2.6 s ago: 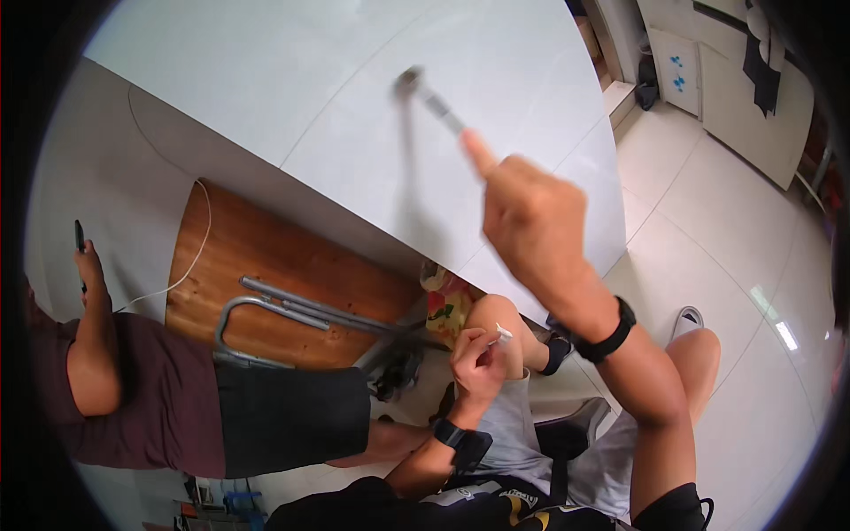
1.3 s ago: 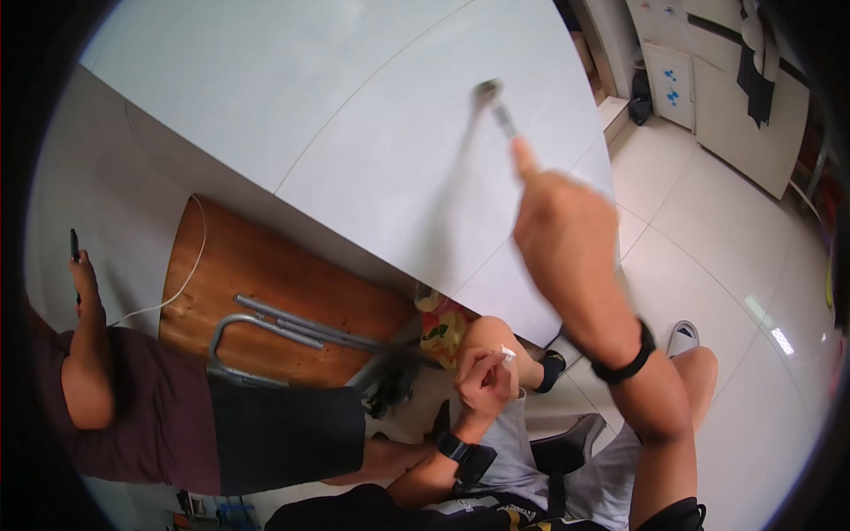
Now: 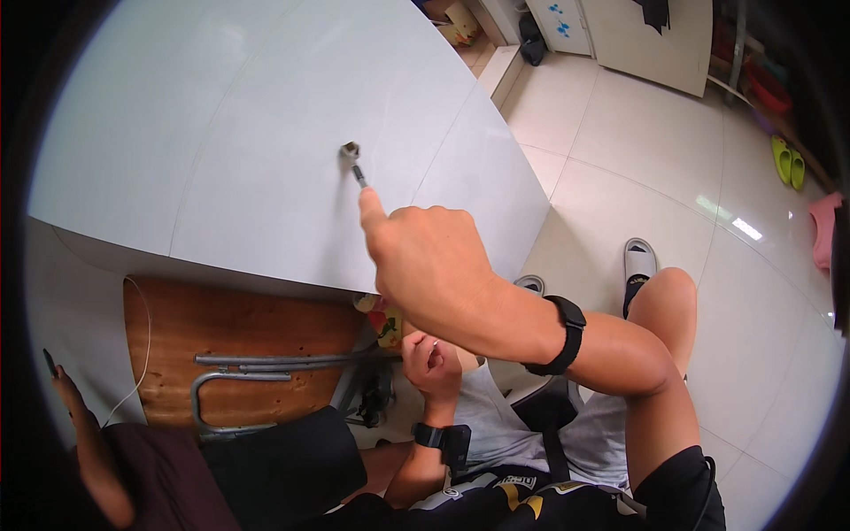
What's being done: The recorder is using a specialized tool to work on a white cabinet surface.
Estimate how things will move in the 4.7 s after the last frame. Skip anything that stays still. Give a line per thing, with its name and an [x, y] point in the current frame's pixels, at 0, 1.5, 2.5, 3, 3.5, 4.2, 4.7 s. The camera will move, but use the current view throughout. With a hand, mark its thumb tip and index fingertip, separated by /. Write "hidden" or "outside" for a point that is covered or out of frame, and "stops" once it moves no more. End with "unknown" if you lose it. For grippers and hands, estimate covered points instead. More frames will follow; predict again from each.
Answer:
gray-green toothbrush: [361, 181] [387, 70] [330, 77] [387, 39] [402, 23] [386, 20] [385, 36]
right hand: [400, 229]/[392, 194] [418, 119]/[413, 104] [369, 108]/[364, 102] [406, 77]/[399, 71] [408, 53]/[402, 42] [404, 62]/[397, 37] [395, 89]/[389, 58]

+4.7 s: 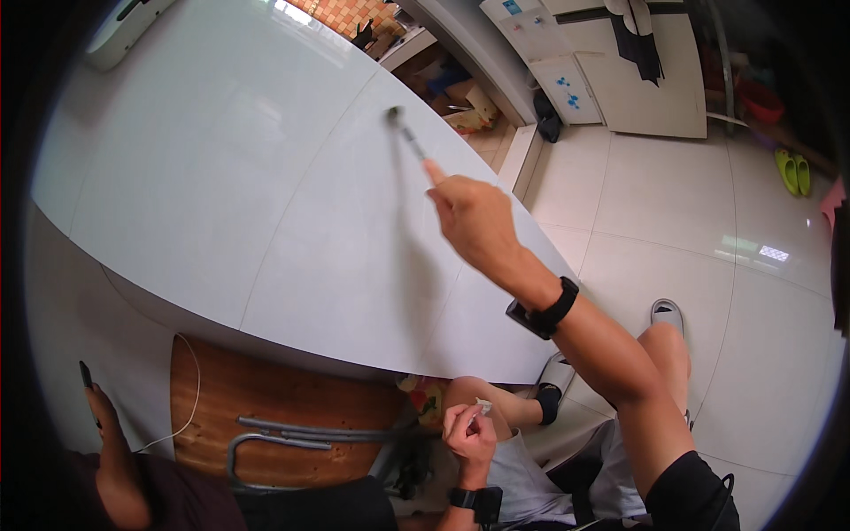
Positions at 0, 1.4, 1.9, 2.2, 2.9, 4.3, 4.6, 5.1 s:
gray-green toothbrush: [418, 151] [368, 149] [409, 118] [426, 116] [404, 120] [425, 143] [437, 210] [464, 168]
small crumpled white tissue: [482, 408] [481, 413] [482, 413] [483, 412] [482, 414] [480, 406] [452, 328] [484, 297]
left hand: [478, 416]/[480, 408] [477, 418]/[479, 410] [478, 419]/[481, 411] [478, 420]/[481, 412] [479, 419]/[482, 411] [476, 413]/[479, 406] [449, 336]/[452, 329] [485, 306]/[483, 297]
right hand: [431, 199]/[424, 172] [425, 203]/[397, 161] [432, 179]/[409, 136] [440, 175]/[422, 133] [428, 181]/[413, 135] [465, 190]/[445, 156] [472, 266]/[453, 223] [485, 225]/[470, 183]

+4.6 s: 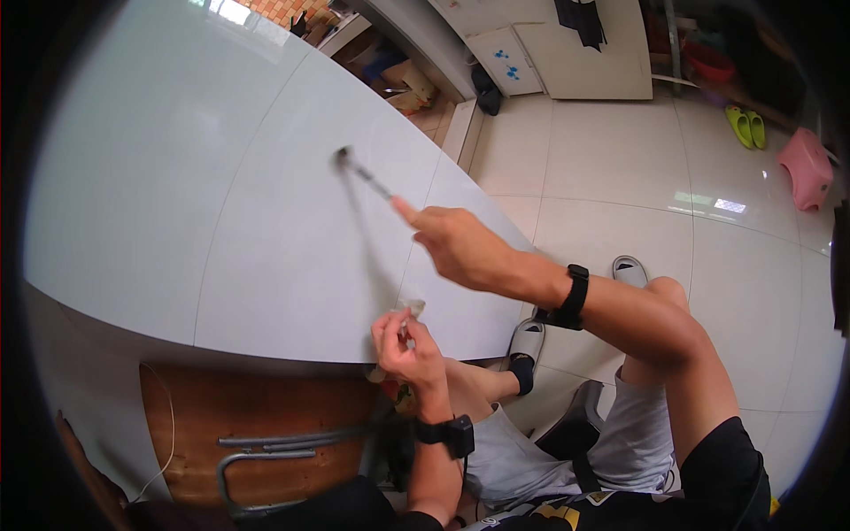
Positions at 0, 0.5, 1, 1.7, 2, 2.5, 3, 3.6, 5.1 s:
gray-green toothbrush: [380, 189] [405, 142] [422, 151] [418, 181] [426, 164] [443, 165] [443, 176] [459, 168] [415, 249]
small crumpled white tissue: [412, 311] [440, 275] [448, 267] [440, 269] [440, 267] [448, 266] [441, 261] [414, 193] hidden
left hand: [410, 320]/[412, 312] [442, 283]/[439, 275] [448, 280]/[443, 270] [442, 282]/[436, 268] [444, 280]/[438, 268] [447, 279]/[442, 264] [443, 277]/[437, 262] [424, 214]/[417, 196] [500, 278]/[491, 269]
right hand: [423, 243]/[399, 200] [432, 199]/[412, 158] [430, 208]/[415, 167] [439, 234]/[426, 197] [452, 205]/[435, 173] [456, 192]/[447, 170] [462, 191]/[449, 179] [482, 178]/[466, 167] [446, 260]/[436, 239]

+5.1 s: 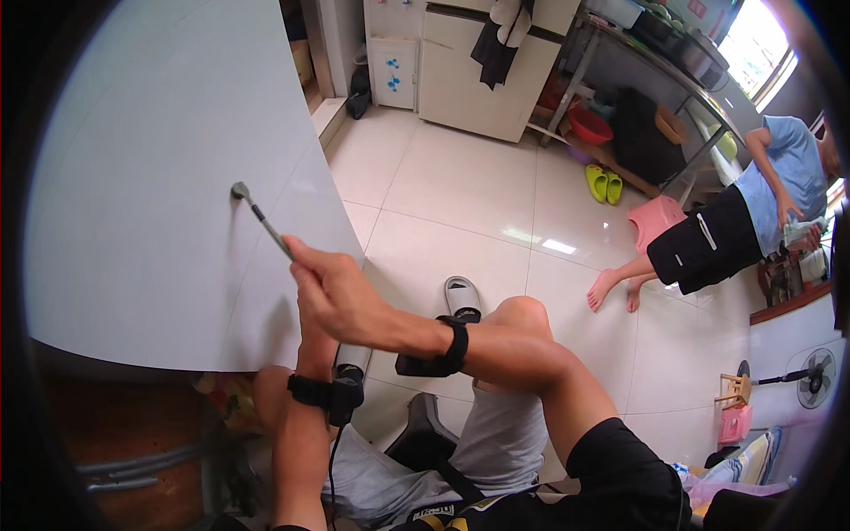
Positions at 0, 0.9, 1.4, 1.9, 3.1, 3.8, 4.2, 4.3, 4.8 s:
gray-green toothbrush: [272, 231] [297, 179] [368, 143] [336, 153] [252, 254] [274, 199] [309, 188] [308, 193] [283, 221]
small crumpled white tissue: hidden [277, 253] [280, 191] hidden hidden hidden [214, 204] [191, 171] [281, 291]
left hand: [346, 279]/[337, 269] [281, 267]/[283, 258] [274, 207]/[273, 200] [282, 238]/[284, 236] [337, 304]/[333, 296] [333, 298]/[327, 292] [209, 221]/[209, 218] [193, 193]/[193, 188] [282, 290]/[280, 288]
right hand: [305, 249]/[296, 224] [315, 228]/[309, 197] [377, 164]/[368, 166] [357, 176]/[344, 172] [292, 332]/[265, 292] [295, 245]/[284, 228] [325, 215]/[313, 215] [324, 219]/[311, 224] [307, 252]/[298, 257]

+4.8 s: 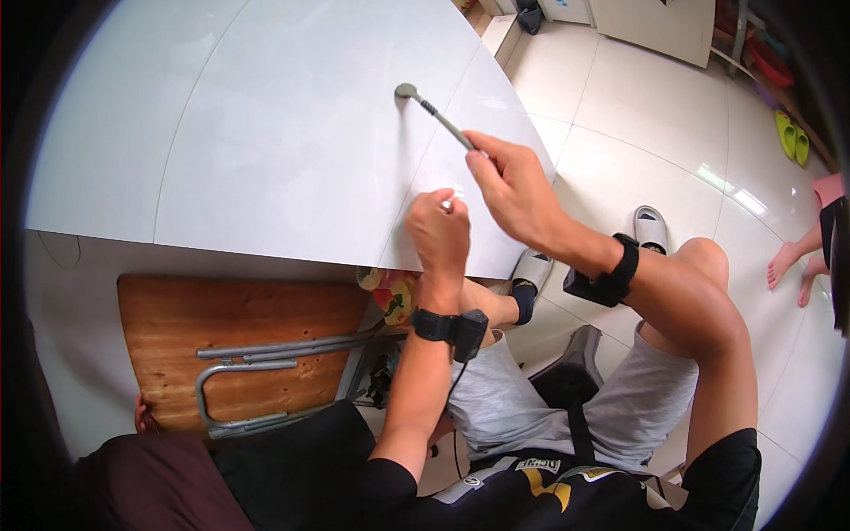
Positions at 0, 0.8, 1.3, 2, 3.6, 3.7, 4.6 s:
gray-green toothbrush: [449, 126] [395, 153] [382, 245] [365, 263] [477, 201] [477, 208] [458, 177]
small crumpled white tissue: [454, 198] [512, 210] [542, 217] [539, 218] [436, 215] [440, 215] [464, 232]
left hand: [455, 197]/[453, 195] [514, 221]/[512, 210] [536, 221]/[534, 211] [536, 223]/[536, 215] [435, 220]/[437, 215] [439, 222]/[441, 216] [466, 234]/[459, 223]
right hand: [476, 156]/[468, 162] [438, 232]/[419, 197] [435, 280]/[408, 242] [432, 288]/[394, 255] [494, 229]/[486, 235] [494, 236]/[486, 242] [478, 202]/[473, 218]

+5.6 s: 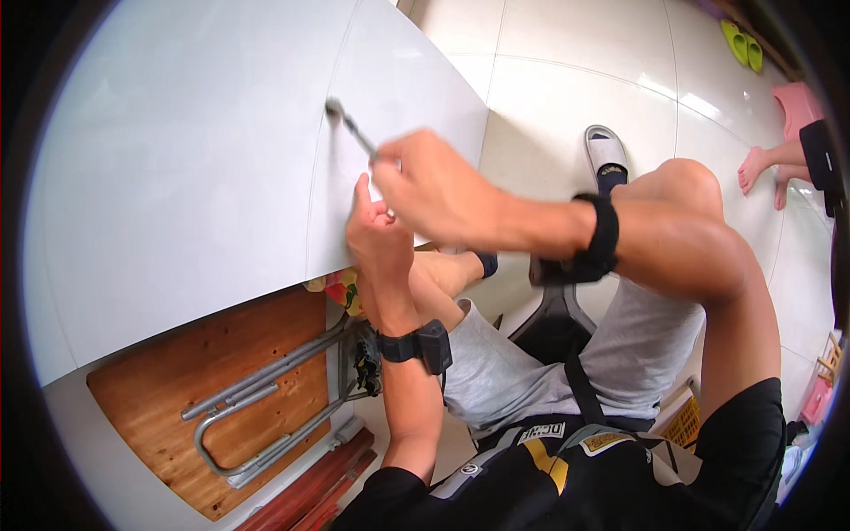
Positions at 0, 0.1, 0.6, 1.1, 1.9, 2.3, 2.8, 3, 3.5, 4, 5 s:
gray-green toothbrush: [363, 139] [388, 63] [373, 77] [365, 108] [388, 82] [402, 105] [469, 18] [476, 4] [470, 7] [454, 2] [414, 29]
small crumpled white tissue: [406, 195] [407, 195] [409, 197] [394, 210] [409, 193] [406, 184] hidden hidden hidden hidden [455, 142]
left hand: [405, 202]/[368, 170] [406, 203]/[366, 173] [405, 203]/[366, 174] [402, 205]/[361, 176] [405, 203]/[357, 171] [407, 189]/[364, 148] [404, 47]/[403, 46] [408, 51]/[408, 58] [391, 63]/[387, 68] [428, 97]/[421, 103] [462, 143]/[457, 138]
right hand: [386, 154]/[403, 172] [401, 97]/[420, 117] [392, 100]/[410, 117] [387, 118]/[403, 139] [406, 99]/[412, 120] [412, 126]/[415, 144] [471, 44]/[457, 50] [472, 30]/[469, 53] [469, 33]/[465, 56] [456, 27]/[451, 50] [440, 53]/[429, 67]

